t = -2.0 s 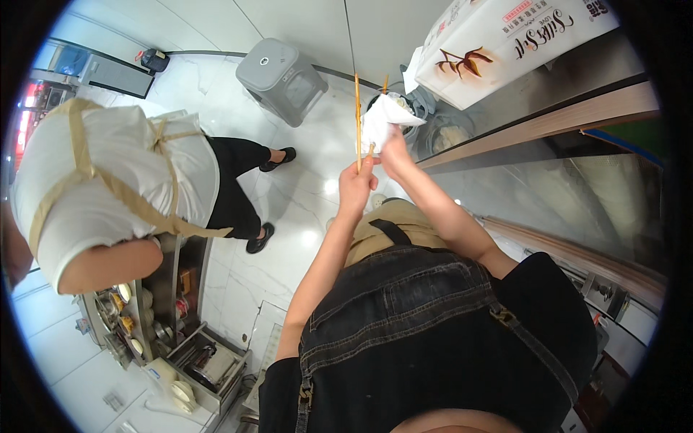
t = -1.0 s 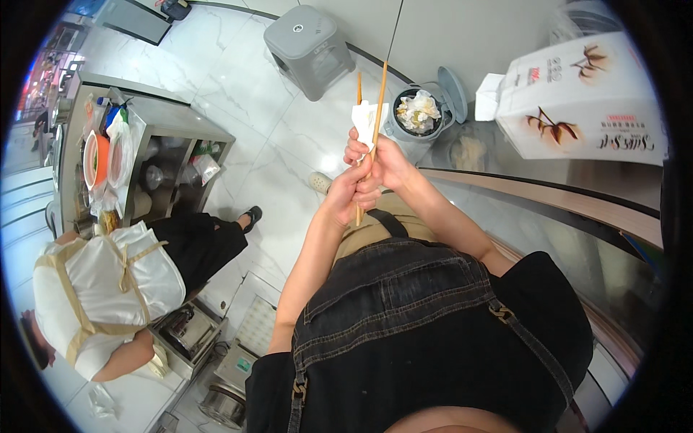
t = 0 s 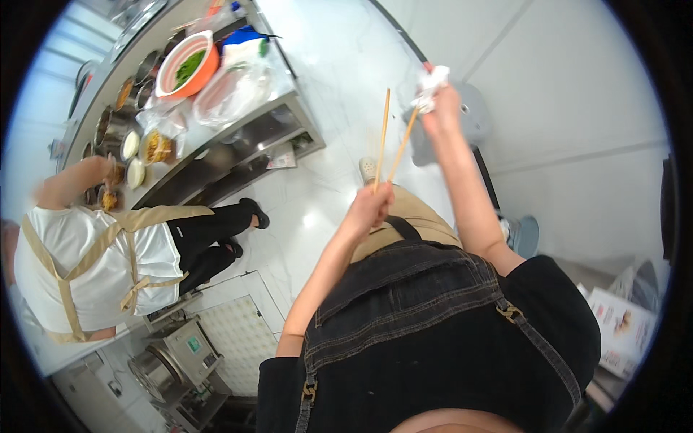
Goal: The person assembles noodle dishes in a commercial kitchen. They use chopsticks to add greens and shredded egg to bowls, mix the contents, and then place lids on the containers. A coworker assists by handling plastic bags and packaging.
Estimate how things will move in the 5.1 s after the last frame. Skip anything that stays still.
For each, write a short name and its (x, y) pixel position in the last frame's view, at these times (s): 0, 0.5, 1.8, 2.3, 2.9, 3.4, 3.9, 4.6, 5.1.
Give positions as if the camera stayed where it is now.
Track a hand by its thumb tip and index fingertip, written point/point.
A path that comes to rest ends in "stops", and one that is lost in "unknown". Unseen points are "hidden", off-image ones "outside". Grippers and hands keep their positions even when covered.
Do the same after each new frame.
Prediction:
pair of wooden chopsticks: (391, 149) (234, 72) (247, 32) stops
crumpled white tissue: (430, 88) (328, 64) (198, 105) (214, 108) (218, 124) (190, 118) (190, 126) (208, 108) (241, 89)
plastic bowl of noodles with egg topping: (158, 147) (158, 147) (193, 119) (198, 106) stops
left hand: (388, 181)/(389, 200) (232, 59)/(245, 59) (186, 136)/(187, 139) (199, 125)/(205, 127) (196, 124)/(203, 125) (190, 118)/(200, 112) (198, 122)/(195, 127) (202, 144)/(203, 143) (222, 132)/(225, 130)
right hand: (435, 78)/(423, 70) (330, 52)/(317, 56) (190, 104)/(193, 102) (209, 103)/(215, 95) (214, 119)/(221, 113) (190, 108)/(187, 105) (201, 120)/(184, 117) (205, 105)/(211, 109) (241, 84)/(243, 85)

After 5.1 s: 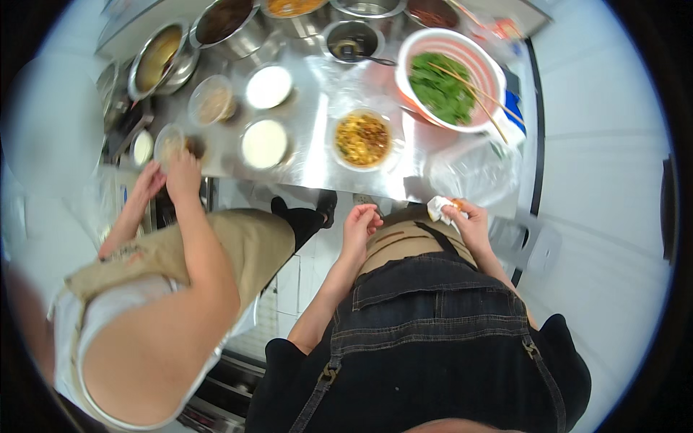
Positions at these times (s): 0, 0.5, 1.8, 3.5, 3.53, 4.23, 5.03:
crumpled white tissue: (441, 209) (534, 275) hidden hidden hidden hidden hidden
white paper tissue: hidden hidden hidden (443, 412) (433, 416) (313, 376) (248, 266)
left hand: (370, 210)/(374, 208) (465, 234)/(459, 246) (507, 314)/(502, 315) (439, 392)/(444, 389) (431, 394)/(436, 392) (316, 352)/(329, 354) (261, 255)/(275, 264)
right hand: (447, 209)/(444, 201) (534, 283)/(538, 278) (525, 409)/(523, 405) (447, 405)/(452, 398) (434, 405)/(440, 399) (323, 366)/(313, 357) (264, 245)/(271, 248)

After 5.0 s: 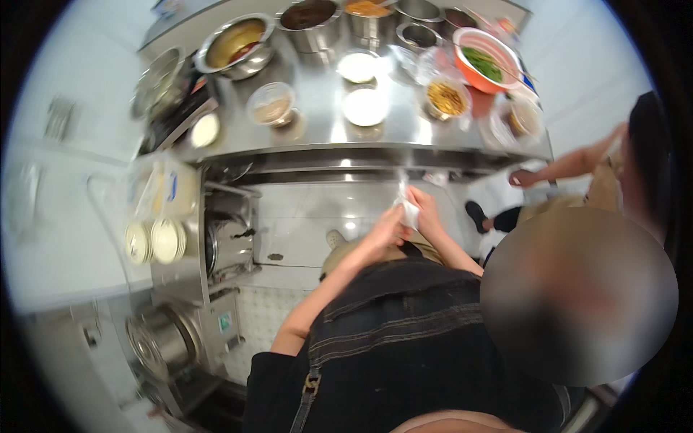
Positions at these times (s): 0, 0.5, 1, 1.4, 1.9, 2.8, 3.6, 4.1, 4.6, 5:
white paper tissue: (406, 206) (409, 169) (409, 132) (415, 123) (392, 81) stops
left hand: (399, 205)/(410, 215) (342, 177)/(348, 182) (345, 147)/(350, 151) (352, 118)/(347, 122) (313, 130)/(319, 138) (332, 116)/(337, 122) (335, 128)/(338, 134) (334, 123)/(337, 127) (349, 123)/(351, 129) (342, 121)/(343, 126)
right hand: (405, 192)/(405, 199) (419, 170)/(418, 172) (412, 149)/(407, 135) (415, 123)/(423, 127) (403, 120)/(404, 118) (364, 135)/(363, 130) (389, 130)/(385, 131) (403, 125)/(396, 126) (394, 140)/(393, 137) (390, 145)/(388, 140)

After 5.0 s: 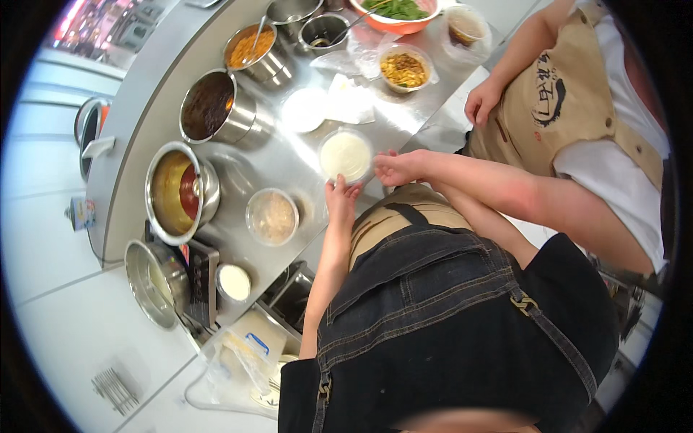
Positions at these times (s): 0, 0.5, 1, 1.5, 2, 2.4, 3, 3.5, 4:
plastic container of white tofu pudding: (345, 156) (324, 164) (321, 164) (297, 181) (264, 221) (255, 179) (238, 149) stops
lidded plastic bowl of noodles: (273, 216) (273, 216) (273, 216) (273, 216) (273, 216) (264, 182) (248, 153) stops
clear round plastic lid: hidden hidden hidden hidden hidden hidden (347, 143) (317, 156) (249, 262)
clear round plastic lid: hidden hidden hidden hidden hidden hidden (348, 145) (330, 159) (341, 150)
left hand: (339, 174)/(340, 175) (321, 182)/(322, 181) (298, 169)/(296, 164) (279, 194)/(274, 183) (252, 236)/(259, 228) (234, 192)/(246, 182) (321, 171)/(321, 171) (310, 181)/(316, 176) (232, 307)/(229, 306)
right hand: (394, 157)/(390, 155) (407, 154)/(406, 164) (341, 153)/(342, 152) (321, 163)/(321, 159) (288, 197)/(289, 186) (399, 158)/(401, 167) (367, 171)/(363, 166) (332, 155)/(336, 155) (259, 247)/(261, 244)

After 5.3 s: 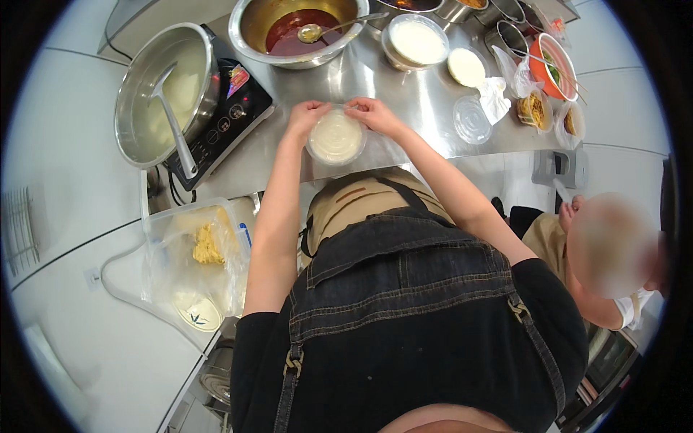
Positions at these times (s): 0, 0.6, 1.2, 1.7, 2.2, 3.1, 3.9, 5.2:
small plastic container of white pudding: (336, 137) (344, 125) (346, 119) (351, 121) (358, 122) (353, 114) stops
clear round plastic lid: (336, 134) (344, 123) (346, 117) (351, 120) (358, 121) (353, 113) stops
clear round plastic lid: (471, 119) (471, 119) (471, 119) (471, 119) (471, 119) (467, 130) (462, 80) (431, 118)
plastic container of white tofu pudding: (466, 67) (466, 67) (466, 67) (466, 67) (466, 67) (466, 67) (466, 67) (435, 119)
left hand: (329, 105)/(327, 108) (315, 106)/(317, 111) (328, 131)/(326, 136) (341, 139)/(339, 144) (356, 141)/(355, 144) (382, 125)/(373, 94) (444, 87)/(440, 88) (423, 106)/(414, 101)
right hand: (346, 112)/(344, 112) (364, 128)/(372, 134) (368, 116)/(374, 124) (375, 123)/(377, 129) (381, 120)/(382, 130) (466, 159)/(472, 138) (497, 93)/(496, 91) (454, 106)/(453, 109)

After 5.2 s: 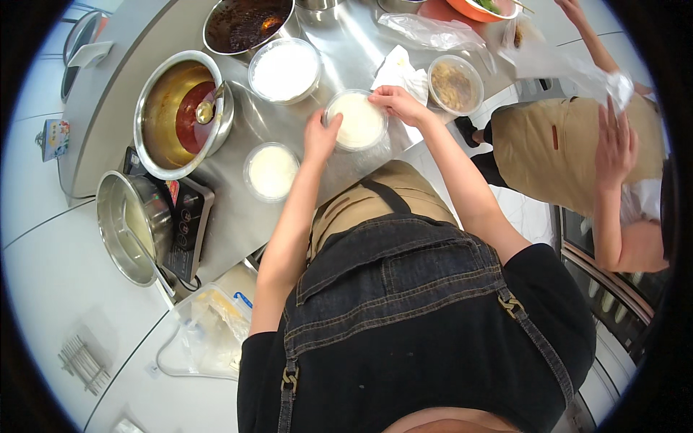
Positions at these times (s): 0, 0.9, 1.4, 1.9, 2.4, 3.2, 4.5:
clear round plastic lid: (356, 119) (353, 125) (354, 121) (360, 118) (359, 120) (361, 124) (459, 89)
plastic container of white tofu pudding: (356, 121) (353, 126) (354, 123) (360, 120) (359, 122) (361, 125) (459, 90)
clear plastic bag: (435, 35) (435, 35) (435, 35) (435, 35) (435, 35) (435, 35) (439, 19)
left hand: (338, 116)/(329, 113) (328, 122)/(328, 130) (335, 139)/(334, 143) (358, 141)/(359, 148) (325, 114)/(328, 112) (342, 129)/(331, 116) (373, 114)/(365, 108)
right hand: (369, 97)/(371, 99) (377, 124)/(385, 132) (373, 123)/(379, 132) (372, 130)/(378, 137) (388, 113)/(383, 109) (379, 115)/(386, 107) (464, 16)/(466, 26)

